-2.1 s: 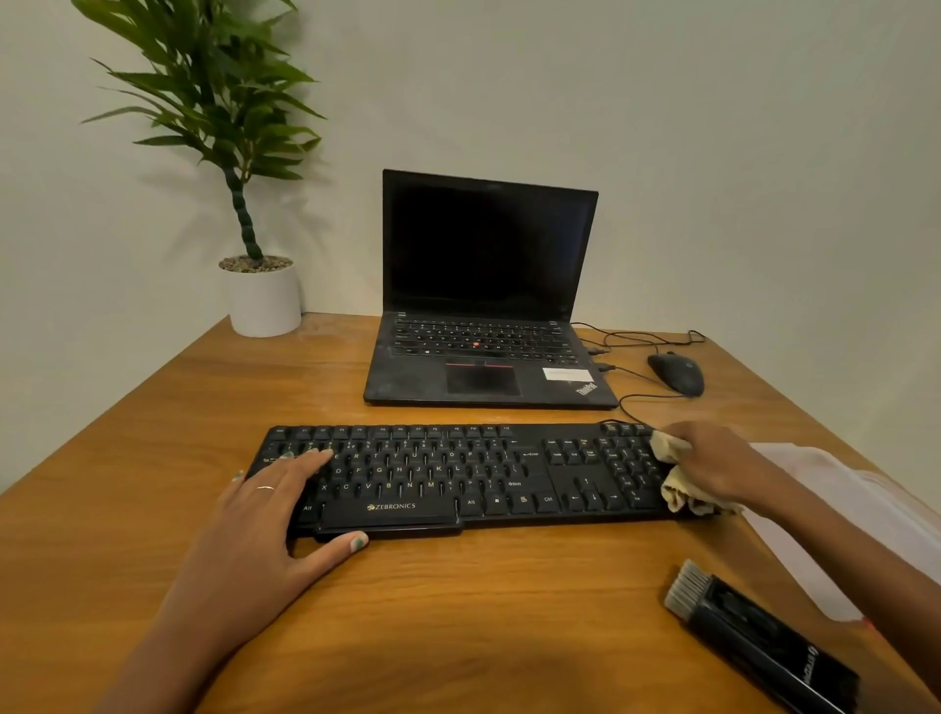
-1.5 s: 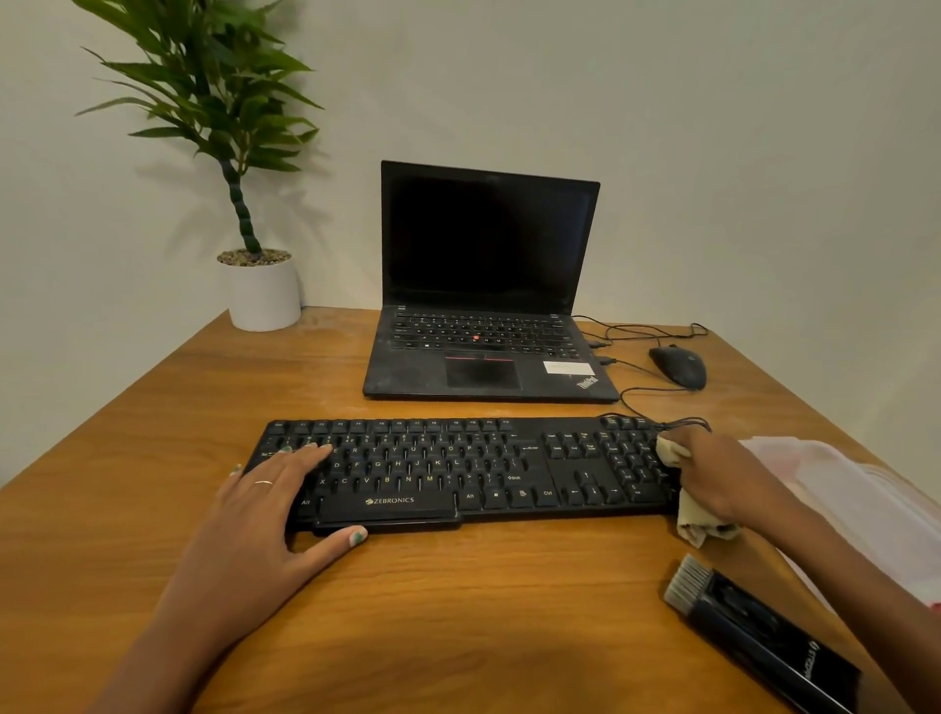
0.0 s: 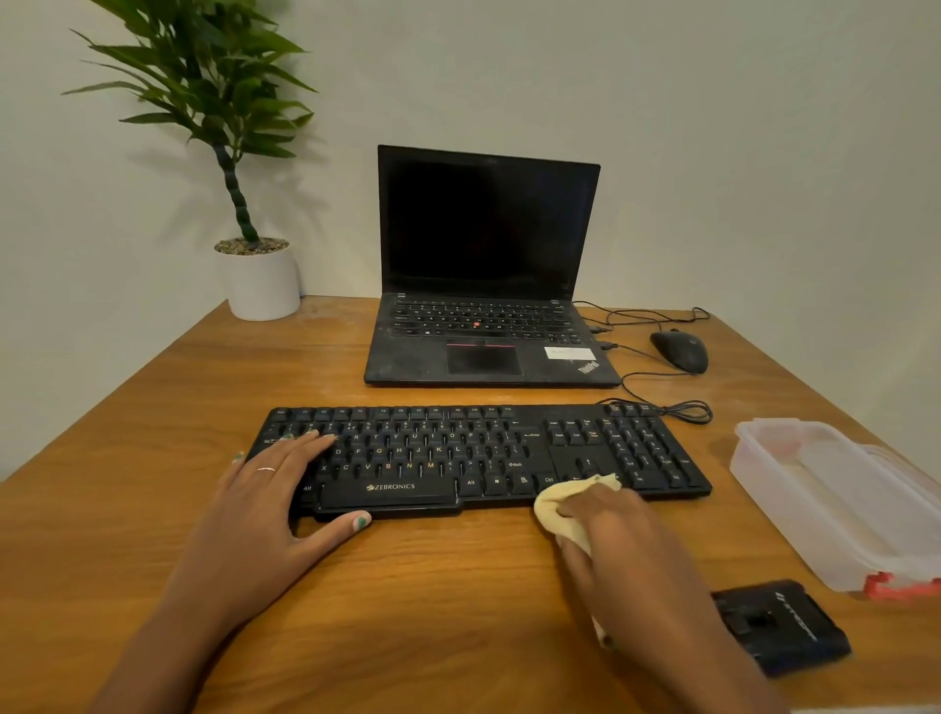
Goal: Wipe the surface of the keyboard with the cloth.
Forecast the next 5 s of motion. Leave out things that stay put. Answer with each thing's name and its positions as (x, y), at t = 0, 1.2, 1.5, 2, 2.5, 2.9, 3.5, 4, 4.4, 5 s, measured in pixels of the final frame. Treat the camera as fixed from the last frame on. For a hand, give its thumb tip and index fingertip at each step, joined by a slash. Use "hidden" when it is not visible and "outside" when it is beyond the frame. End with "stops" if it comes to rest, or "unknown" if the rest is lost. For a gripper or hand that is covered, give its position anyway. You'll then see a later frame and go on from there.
yellow cloth: (570, 504) (511, 480) (475, 487) (420, 508) (373, 516) (332, 505) (306, 486) (215, 500) (237, 455) (298, 396)
left hand: (361, 515)/(335, 429) (357, 513)/(336, 429) (309, 464)/(292, 410) (246, 442)/(275, 407) (206, 436)/(266, 407) (160, 437)/(241, 404) (216, 438)/(250, 408) (415, 505)/(396, 461) (414, 503)/(401, 435) (417, 505)/(405, 434)
right hand: (551, 509)/(543, 466) (506, 506)/(491, 447) (439, 578)/(436, 510) (378, 638)/(383, 570) (341, 645)/(339, 565) (323, 626)/(309, 569) (321, 464)/(289, 461) (261, 475)/(212, 504) (287, 441)/(239, 467) (344, 390)/(297, 378)

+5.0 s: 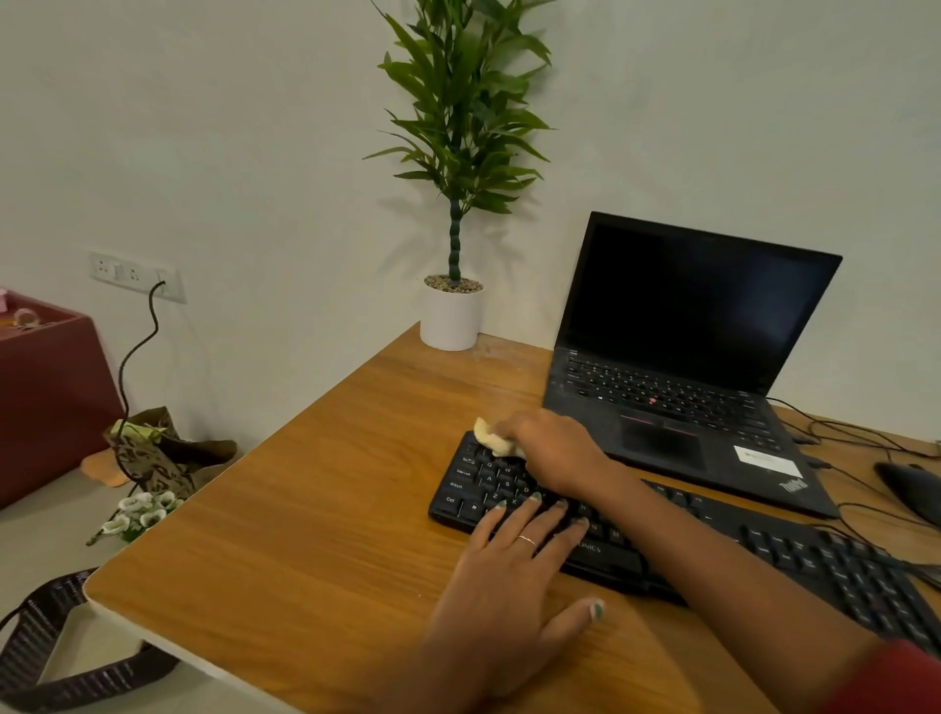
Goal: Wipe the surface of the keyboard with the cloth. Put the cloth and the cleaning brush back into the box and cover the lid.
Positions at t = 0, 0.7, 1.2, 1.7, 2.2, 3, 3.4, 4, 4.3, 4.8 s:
yellow cloth: (494, 439) (721, 523) (833, 571) (813, 650) (803, 684) (803, 684) (803, 684) (803, 684) (803, 684) (790, 673)
black external keyboard: (694, 542) (694, 542) (694, 542) (694, 542) (690, 545) (684, 522) (674, 523) stops
left hand: (603, 593)/(592, 508) (603, 597)/(594, 506) (607, 597)/(595, 513) (642, 647)/(619, 553) (708, 704)/(635, 533) (694, 642)/(634, 507) (741, 667)/(726, 573) outside outside (843, 712)/(835, 631)
right hand: (527, 441)/(484, 417) (751, 530)/(696, 514) (863, 527)/(829, 536) (804, 650)/(793, 625) (752, 681)/(708, 556) (745, 609)/(735, 526) outside/(926, 627) outside outside outside/(893, 640)

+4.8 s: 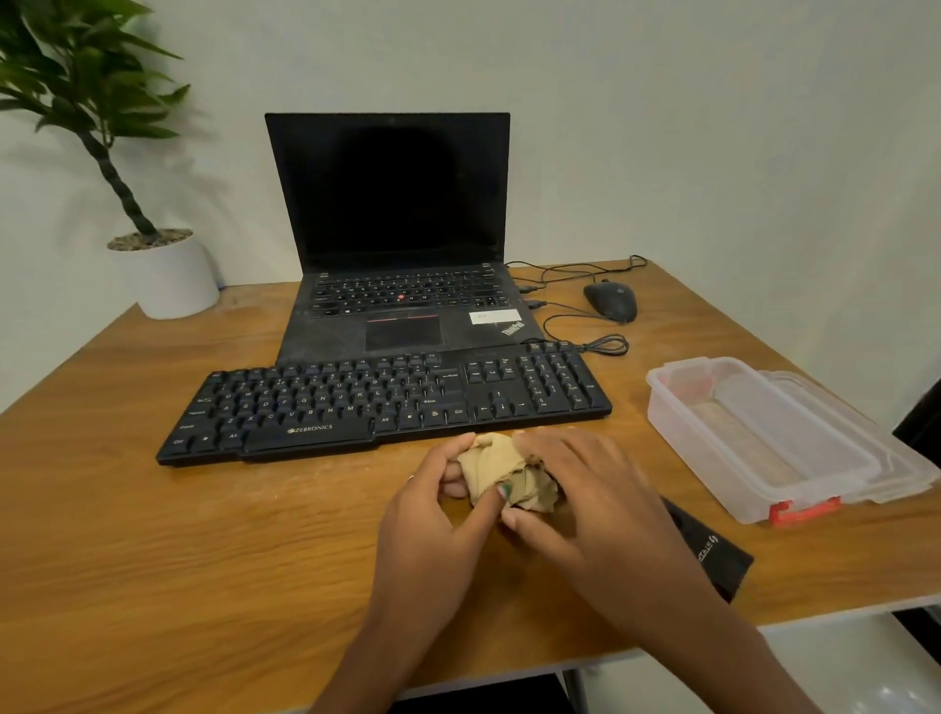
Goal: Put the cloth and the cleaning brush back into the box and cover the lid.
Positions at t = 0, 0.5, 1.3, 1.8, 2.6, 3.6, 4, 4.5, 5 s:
yellow cloth: (504, 474) (482, 478) (502, 477) (430, 492) (424, 493) (472, 493) (531, 458) (751, 401) (745, 434)
left hand: (498, 486)/(485, 431) (474, 479)/(454, 414) (442, 473)/(451, 458) (390, 458)/(416, 439) (351, 451)/(434, 440) (419, 456)/(442, 437) (481, 398)/(483, 405) (698, 349)/(687, 359) (717, 373)/(716, 368)
right hand: (496, 499)/(500, 420) (506, 445)/(484, 420) (553, 405)/(547, 382) (415, 538)/(419, 487) (374, 564)/(379, 511) (482, 482)/(489, 458) (576, 440)/(562, 440) (810, 396)/(833, 354) (776, 413)/(759, 409)

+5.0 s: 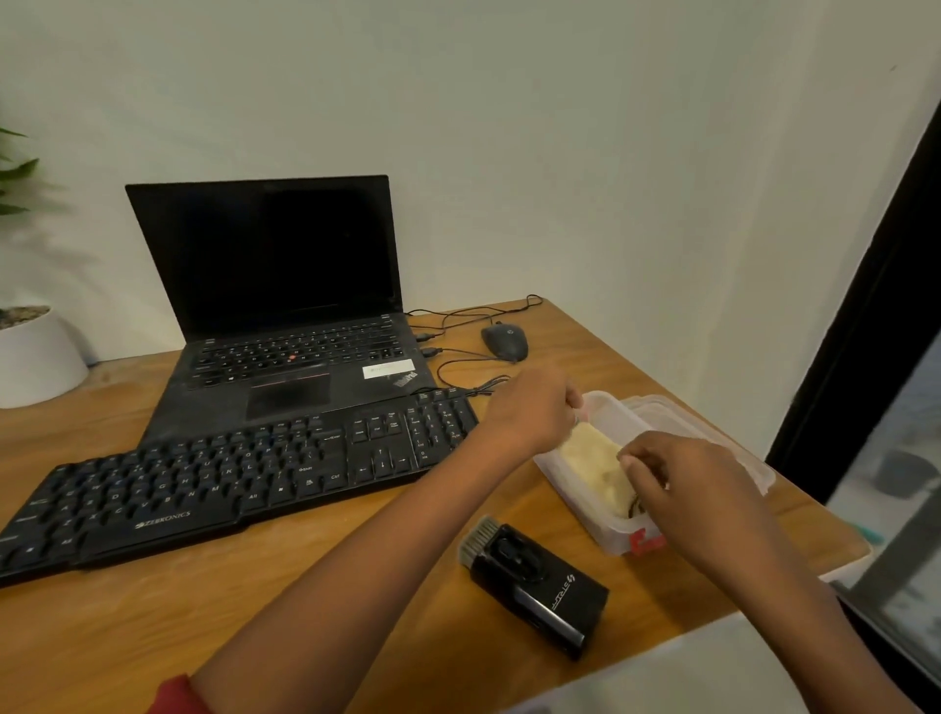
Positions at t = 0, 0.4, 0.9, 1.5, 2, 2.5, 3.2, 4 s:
yellow cloth: (598, 467) (566, 459) stops
black cleaning brush: (534, 583) (534, 583) (479, 506) (462, 441) (466, 448) (474, 455) (530, 418) (586, 481)
clear plastic lid: (703, 439) (703, 439) (703, 439) (703, 439) (703, 439) (703, 439) (703, 439) (656, 425)
left hand: (580, 408)/(582, 402) (528, 383)/(536, 393) (424, 414)/(444, 419) (458, 421)/(478, 426) (467, 429)/(484, 425) (484, 449)/(487, 422) (495, 456)/(524, 444) (536, 488)/(554, 476)
right hand: (620, 444)/(611, 440) (572, 482)/(563, 489) (445, 522)/(477, 438) (441, 466)/(475, 414) (444, 484)/(466, 431) (456, 480)/(477, 426) (509, 445)/(557, 379) (654, 437)/(646, 418)

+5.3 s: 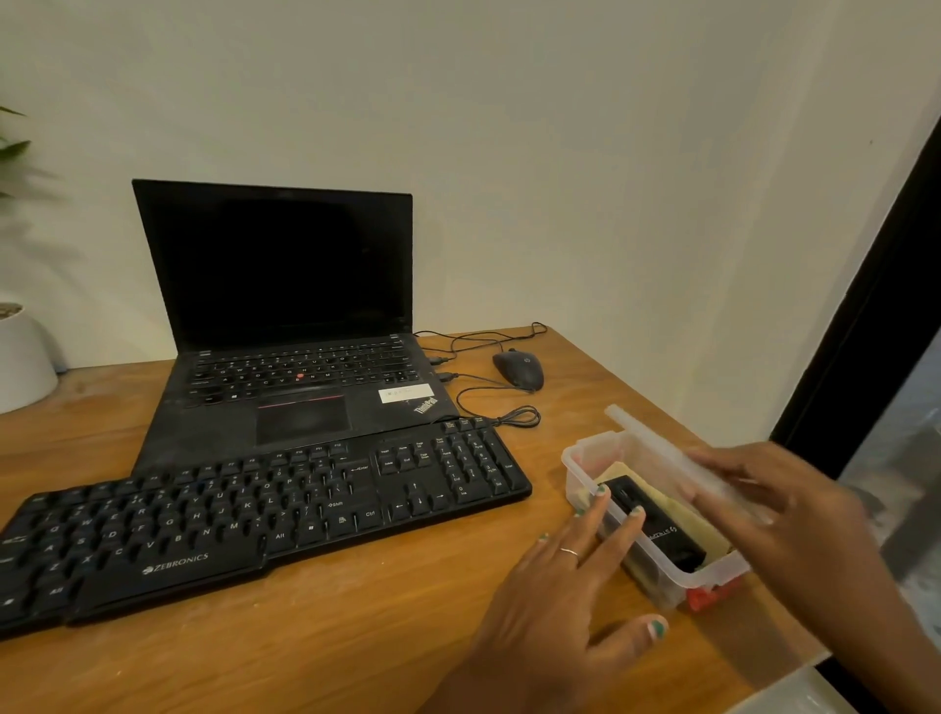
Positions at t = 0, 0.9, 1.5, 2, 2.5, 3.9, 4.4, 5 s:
clear plastic box with red latches: (659, 523) (659, 523) (659, 523) (659, 523) (659, 523) (667, 516) (673, 524) (678, 518)
clear plastic lid: (684, 464) (659, 480) (664, 499) (662, 502) (655, 488) (658, 489) (667, 504) (672, 500)
left hand: (672, 618)/(660, 504) (664, 620)/(603, 477) (664, 611)/(635, 485) (629, 548)/(636, 482) (734, 546)/(737, 488) (759, 590)/(732, 500) (747, 603)/(737, 522) (742, 578)/(741, 530)
right hand: (690, 496)/(680, 460) (696, 538)/(689, 524) (659, 608)/(658, 536) (709, 608)/(705, 524) (716, 600)/(710, 518) (753, 579)/(723, 542) (777, 563)/(743, 544) (776, 563)/(738, 533)

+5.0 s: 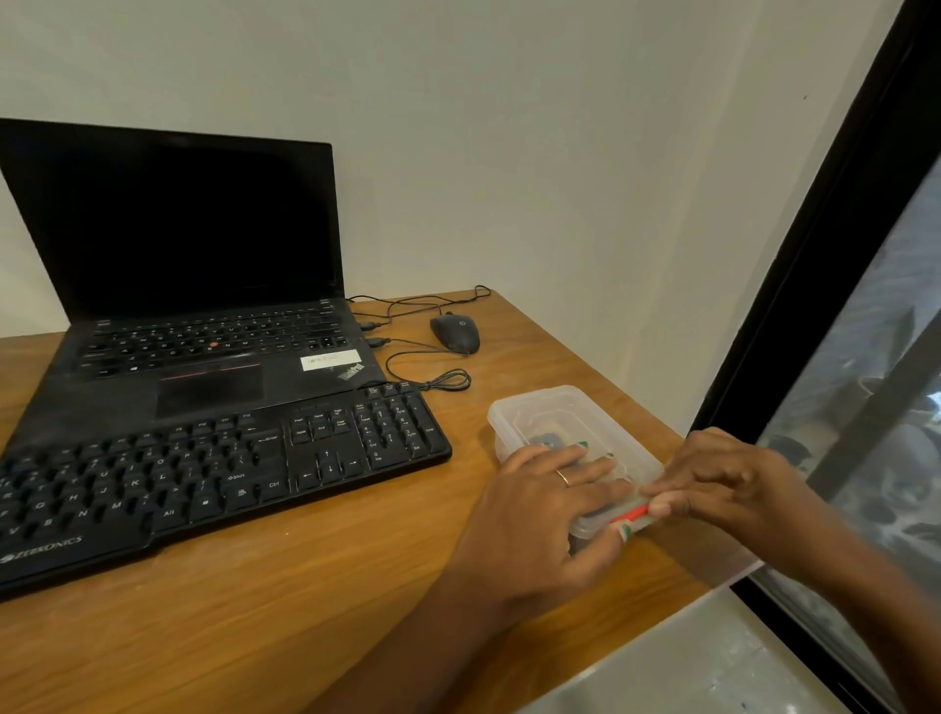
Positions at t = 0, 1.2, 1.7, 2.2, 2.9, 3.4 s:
clear plastic box with red latches: (578, 471) (579, 473) (581, 466) (572, 466) (508, 428) (474, 396)
clear plastic lid: (578, 453) (584, 460) (584, 456) (576, 457) (507, 410) (473, 381)
left hand: (634, 524)/(641, 479) (641, 524)/(634, 474) (640, 525)/(635, 478) (646, 525)/(640, 475) (473, 442)/(467, 406) (306, 476)/(285, 423)
right hand: (661, 509)/(636, 482) (482, 362)/(519, 416) (489, 364)/(520, 395) (501, 399)/(498, 390) (509, 428)/(487, 392) (481, 386)/(468, 382)

